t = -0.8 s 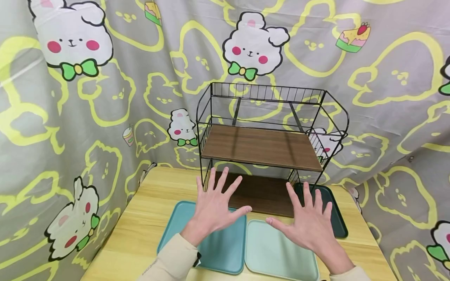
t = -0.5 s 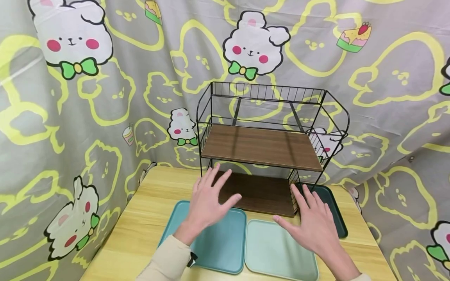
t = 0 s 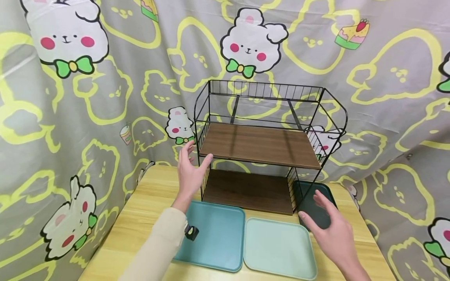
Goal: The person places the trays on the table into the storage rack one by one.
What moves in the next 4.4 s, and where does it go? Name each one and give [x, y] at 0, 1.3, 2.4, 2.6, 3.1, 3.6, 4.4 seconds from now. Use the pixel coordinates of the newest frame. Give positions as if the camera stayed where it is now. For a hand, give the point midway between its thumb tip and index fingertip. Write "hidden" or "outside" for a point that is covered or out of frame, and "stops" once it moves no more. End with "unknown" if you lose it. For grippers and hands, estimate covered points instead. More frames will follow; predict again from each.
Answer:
dark green tray: [317, 208] [317, 208] [317, 207] [318, 208] [318, 208] [322, 211] [326, 211]
right hand: [310, 202] [362, 213] [349, 225] [347, 226] [344, 227] [351, 231] [358, 231]

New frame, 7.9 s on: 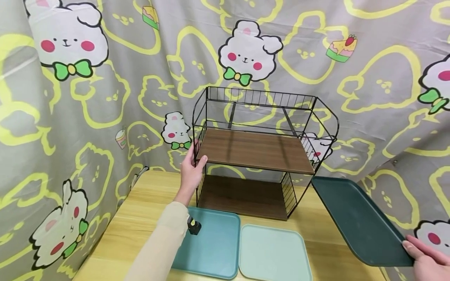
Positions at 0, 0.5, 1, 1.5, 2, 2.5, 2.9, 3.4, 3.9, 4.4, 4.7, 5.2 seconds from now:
dark green tray: hidden hidden [341, 215] [319, 201] [304, 186] [292, 173] [284, 164] [283, 158] [283, 157] [285, 155] stops

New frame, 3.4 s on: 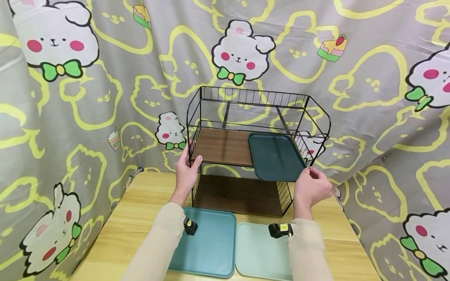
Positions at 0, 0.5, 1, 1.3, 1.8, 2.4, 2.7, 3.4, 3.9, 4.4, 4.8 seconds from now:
right hand: [312, 168] [305, 167] [297, 170] [299, 167] [306, 184] [302, 206] [298, 215] [290, 230] [287, 231] [287, 232] [291, 232]

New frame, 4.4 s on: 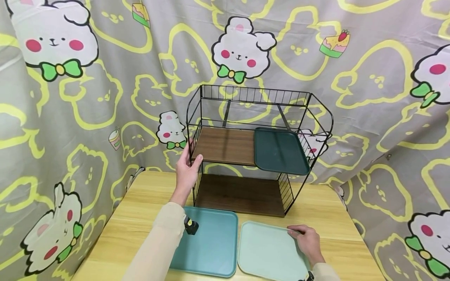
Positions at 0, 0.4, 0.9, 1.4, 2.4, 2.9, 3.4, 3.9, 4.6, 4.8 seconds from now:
pale mint tray: [273, 251] [274, 250] [275, 250] [273, 239] [266, 218] [256, 212] [248, 200] [242, 191] [236, 176] [235, 172]
right hand: [290, 232] [293, 231] [296, 229] [298, 219] [301, 204] [296, 198] [290, 193] [286, 191] [277, 180] [273, 176]

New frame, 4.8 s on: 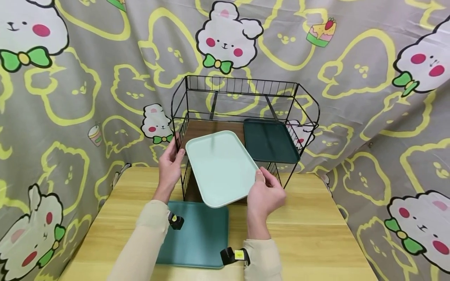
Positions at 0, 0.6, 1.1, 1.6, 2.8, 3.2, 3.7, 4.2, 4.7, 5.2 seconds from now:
pale mint tray: [222, 168] [219, 165] [217, 158] [217, 158] [216, 146] [217, 144] [217, 139] stops
right hand: [262, 169] [258, 164] [252, 160] [252, 161] [231, 163] [234, 161] [232, 156] [232, 160] [236, 185] [228, 219]

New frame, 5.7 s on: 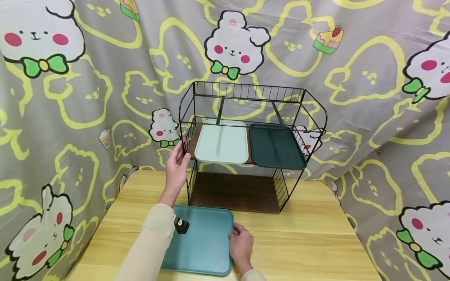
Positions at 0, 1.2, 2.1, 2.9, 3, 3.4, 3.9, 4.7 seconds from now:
large teal blue tray: [193, 240] [221, 240] [221, 240] [225, 233] [226, 229] [233, 217] [234, 210] [234, 209]
right hand: [231, 231] [263, 234] [264, 232] [269, 226] [271, 224] [275, 213] [274, 207] [273, 215]

